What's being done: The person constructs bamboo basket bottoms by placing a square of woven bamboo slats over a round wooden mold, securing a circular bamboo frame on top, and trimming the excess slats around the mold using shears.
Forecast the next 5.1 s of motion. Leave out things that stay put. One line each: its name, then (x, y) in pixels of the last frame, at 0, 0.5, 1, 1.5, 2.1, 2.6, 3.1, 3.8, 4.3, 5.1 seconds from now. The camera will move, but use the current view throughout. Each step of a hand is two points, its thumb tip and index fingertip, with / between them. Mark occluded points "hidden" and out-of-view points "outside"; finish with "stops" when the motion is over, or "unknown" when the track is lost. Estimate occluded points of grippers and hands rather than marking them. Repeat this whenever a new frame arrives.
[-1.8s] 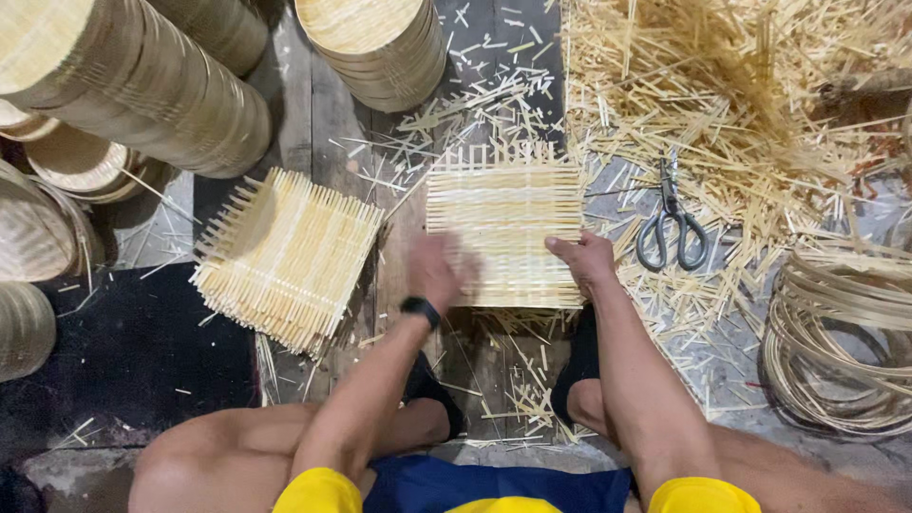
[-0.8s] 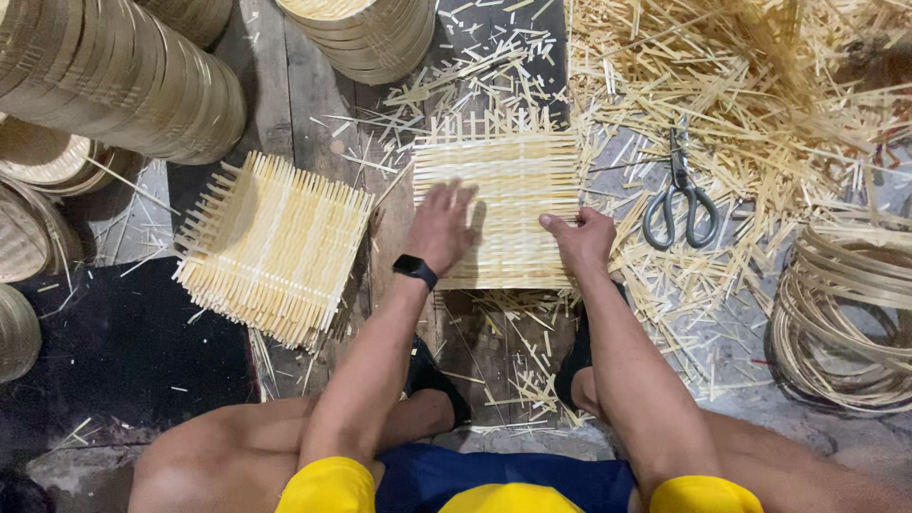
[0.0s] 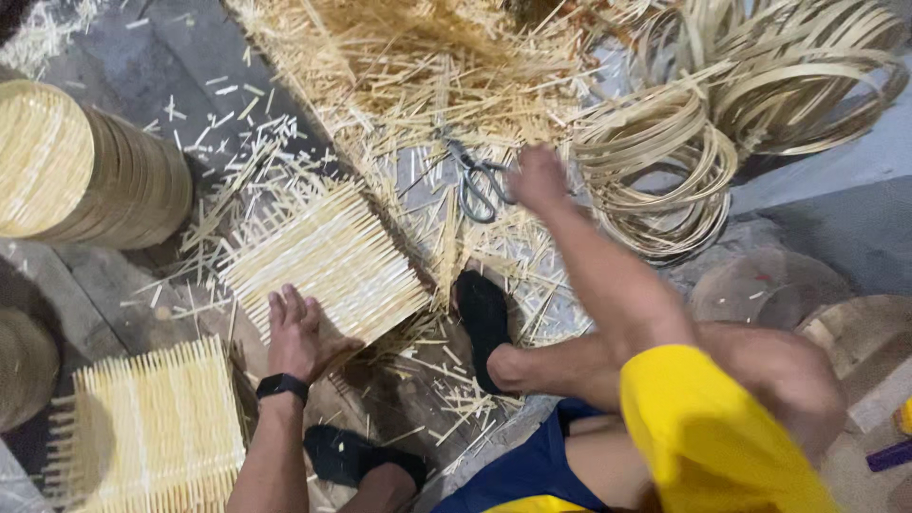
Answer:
woven bamboo mat: (325, 275) (324, 274) (323, 270) (323, 272) (321, 296) stops
bamboo hoop: hidden hidden hidden outside (306, 244) (252, 298) (259, 313) (281, 310) (332, 300) (334, 296)
bunch of bamboo hoops: (653, 157) (635, 90) (574, 149) (571, 161) stops
left hand: (361, 343)/(309, 298) (361, 346)/(310, 301) (362, 344)/(311, 296) (362, 341)/(309, 294) (187, 292)/(228, 285) (154, 353)/(190, 346) (122, 352)/(180, 330) (188, 360)/(205, 353) (291, 341)/(282, 339) (285, 332)/(277, 334)
right hand: (506, 175)/(521, 166) (631, 167)/(637, 164) (581, 199)/(583, 195) outside (336, 127)/(348, 171) (273, 185)/(296, 204) (302, 220)/(305, 244) (334, 259)/(337, 252) (375, 262)/(377, 248) (378, 260)/(382, 251)

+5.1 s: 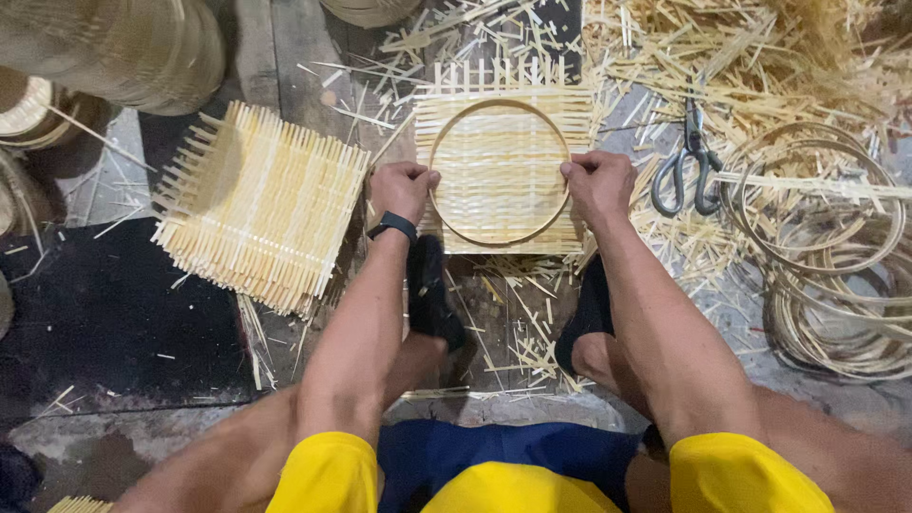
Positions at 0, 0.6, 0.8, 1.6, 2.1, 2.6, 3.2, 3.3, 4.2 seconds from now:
woven bamboo mat: (502, 168) (502, 168) (502, 168) (515, 139) (489, 177) (523, 145) (508, 174) (509, 171) (523, 179)
bamboo hoop: (500, 171) (494, 170) (491, 171) (502, 157) (489, 180) (520, 145) hidden hidden hidden
round wooden mold: hidden hidden hidden hidden hidden (518, 166) (503, 181) (506, 177) (521, 184)
metal shears: (691, 154) (691, 154) (691, 154) (691, 154) (691, 154) (691, 154) (670, 146) (677, 145) (600, 175)
left hand: (436, 174)/(425, 171) (431, 175)/(422, 170) (427, 173)/(421, 171) (491, 88)/(492, 89) (489, 97)/(470, 122) (514, 115)/(500, 87) (527, 191)/(448, 156) (539, 183)/(456, 151) (547, 208)/(519, 133)
right hand: (567, 164)/(574, 157) (562, 164)/(569, 161) (559, 162)/(567, 157) (461, 232)/(460, 182) (520, 102)/(524, 142) (758, 128)/(785, 124) (657, 197)/(685, 188) (645, 200)/(678, 181) (599, 201)/(632, 184)

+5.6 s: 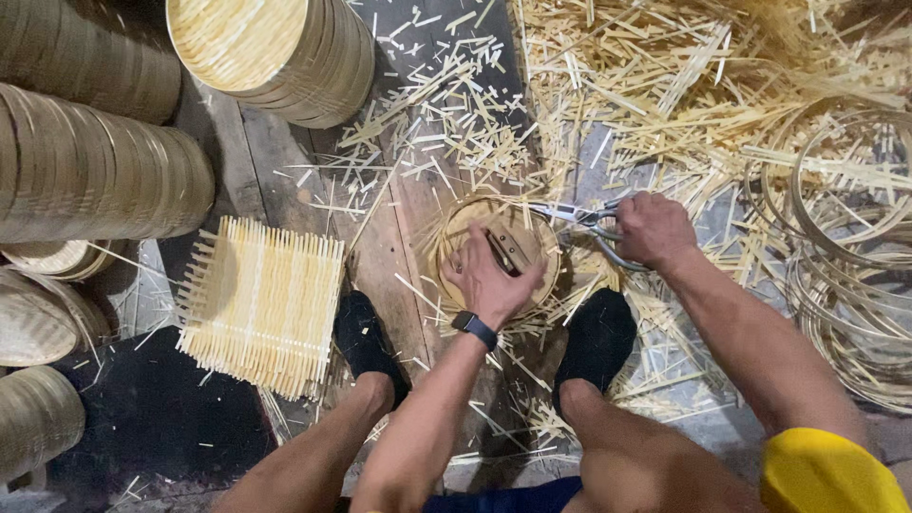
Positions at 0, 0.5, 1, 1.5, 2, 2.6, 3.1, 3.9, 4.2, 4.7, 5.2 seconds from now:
round wooden mold: (497, 254) (496, 255) (496, 258) (498, 262) (492, 261) (495, 265) (499, 265) (501, 271) (509, 272) stops
metal shears: (591, 219) (579, 209) (566, 217) (565, 219) (565, 216) (561, 220) (553, 211) (659, 183) stops
left hand: (537, 266)/(467, 224) (528, 276)/(507, 226) (524, 286)/(517, 233) (510, 301)/(527, 253) (526, 264)/(483, 214) (506, 297)/(516, 235) (533, 279)/(498, 230) (490, 222)/(476, 200) (509, 212)/(498, 208) (444, 230)/(440, 236) (448, 260)/(448, 259)
right hand: (603, 227)/(622, 212) (593, 227)/(627, 207) (583, 234)/(614, 223) (596, 220)/(607, 216) (593, 232)/(612, 227) (586, 231)/(618, 227) (583, 220)/(611, 210) (660, 214)/(698, 201) (557, 257)/(565, 251) (556, 270)/(563, 267) (567, 266)/(566, 261)

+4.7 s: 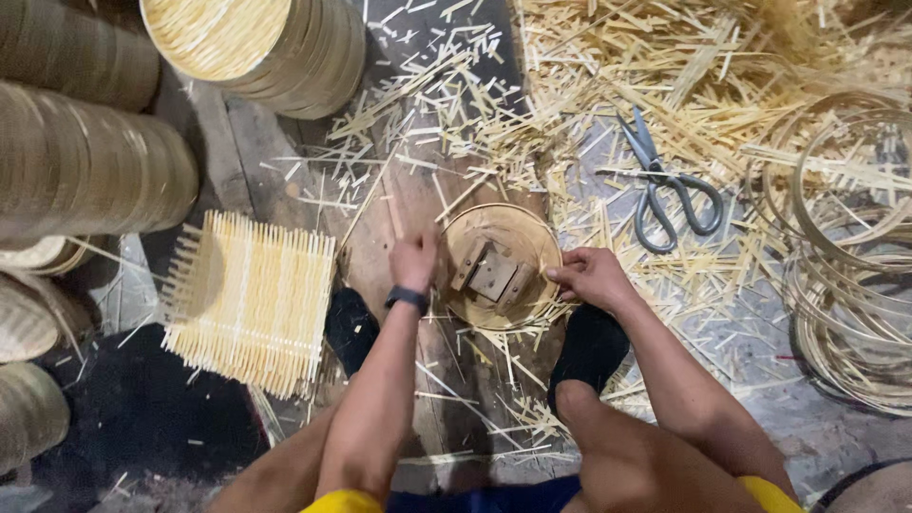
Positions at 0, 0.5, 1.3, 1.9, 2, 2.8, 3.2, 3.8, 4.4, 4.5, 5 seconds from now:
woven bamboo mat: hidden hidden (503, 231) (462, 247) (461, 247) (307, 32) outside (236, 50) stops
bamboo hoop: (499, 266) (504, 265) (505, 238) (461, 248) (460, 247) (304, 32) outside (236, 50) stops
round wooden mold: (497, 268) (502, 264) (521, 250) (634, 224) (662, 224) (670, 231) (670, 222) (640, 210) (483, 249) (484, 250) (488, 244)
woven bamboo mat: (251, 302) (251, 302) (251, 302) (251, 302) (251, 302) (251, 302) (251, 302) (251, 302) (251, 302) (262, 327) (257, 328)
left hand: (436, 229)/(431, 235) (439, 259)/(440, 258) (482, 272)/(475, 248) (396, 215)/(403, 222) (395, 216)/(396, 218) (336, 130)/(347, 125) (252, 83)/(274, 62) (343, 120)/(315, 83) (362, 286)/(322, 268) (339, 315)/(299, 295) (339, 341)/(283, 310)
right hand: (549, 268)/(556, 265) (559, 264)/(559, 259) (542, 255)/(521, 250) (625, 243)/(672, 212) (637, 249)/(709, 196) (646, 241)/(709, 198) (647, 236)/(709, 192) (637, 231)/(675, 183) (555, 263)/(554, 254) (560, 264)/(559, 263) (564, 281)/(560, 280)

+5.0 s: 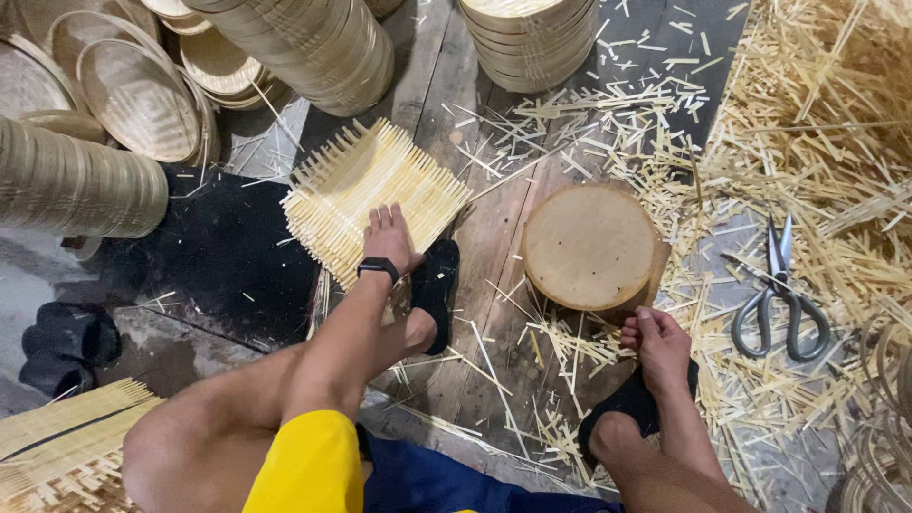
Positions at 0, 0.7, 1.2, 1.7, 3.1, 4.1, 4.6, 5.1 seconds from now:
woven bamboo mat: (376, 200) (613, 246) (600, 242) (584, 234) (614, 246) stops
bamboo hoop: hidden hidden hidden hidden (647, 379) (615, 300) (621, 239) (617, 261)
left hand: (416, 257)/(391, 203) (559, 308)/(596, 294) (540, 236)/(529, 223) (523, 221)/(490, 197) (623, 189)/(601, 267) (577, 201)/(552, 227) (539, 168)/(546, 192) (550, 236)/(546, 227)
right hand: (641, 312)/(634, 311) (695, 287)/(670, 278) (651, 274)/(662, 269) (882, 346)/outside (628, 276)/(637, 280) (719, 248)/(699, 291) (746, 245)/(715, 257) (691, 272)/(704, 257)

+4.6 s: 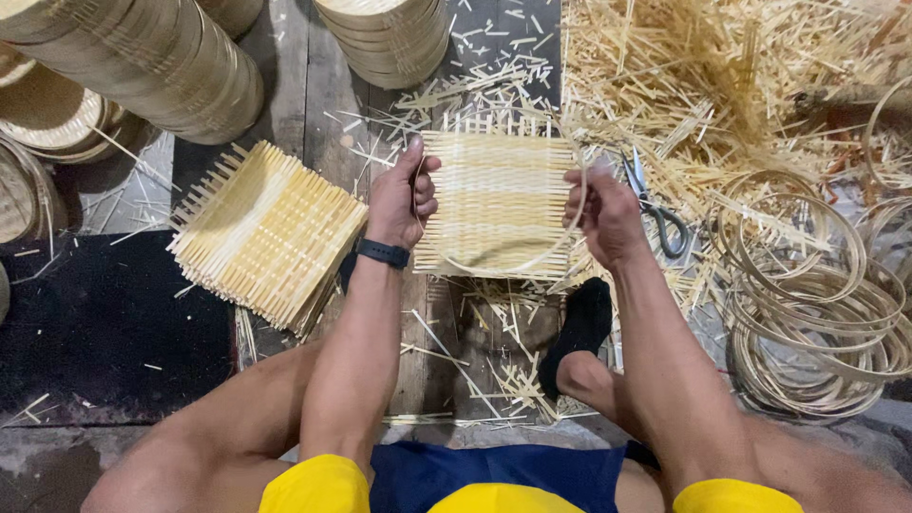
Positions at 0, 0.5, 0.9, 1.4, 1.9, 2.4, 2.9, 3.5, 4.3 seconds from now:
metal shears: (648, 207) (648, 207) (648, 207) (648, 207) (648, 207) (648, 207) (648, 207) (648, 207) (618, 230)
bamboo hoop: (502, 192) (504, 223) (503, 221) (501, 221) (495, 230) (502, 222) (493, 217) (492, 223) (487, 212)
left hand: (416, 146)/(428, 167) (442, 218)/(436, 211) (443, 213)/(437, 213) (444, 217)/(437, 215) (438, 221)/(432, 220) (502, 170)/(503, 161) (500, 160)/(502, 163) (502, 176)/(488, 168) (515, 223)/(452, 183)
right hand: (591, 171)/(574, 188) (561, 215)/(567, 200) (560, 220)/(567, 212) (557, 219)/(564, 210) (551, 223)/(557, 217) (466, 282)/(471, 228) (514, 166)/(530, 168) (578, 171)/(575, 176) (619, 266)/(640, 248)

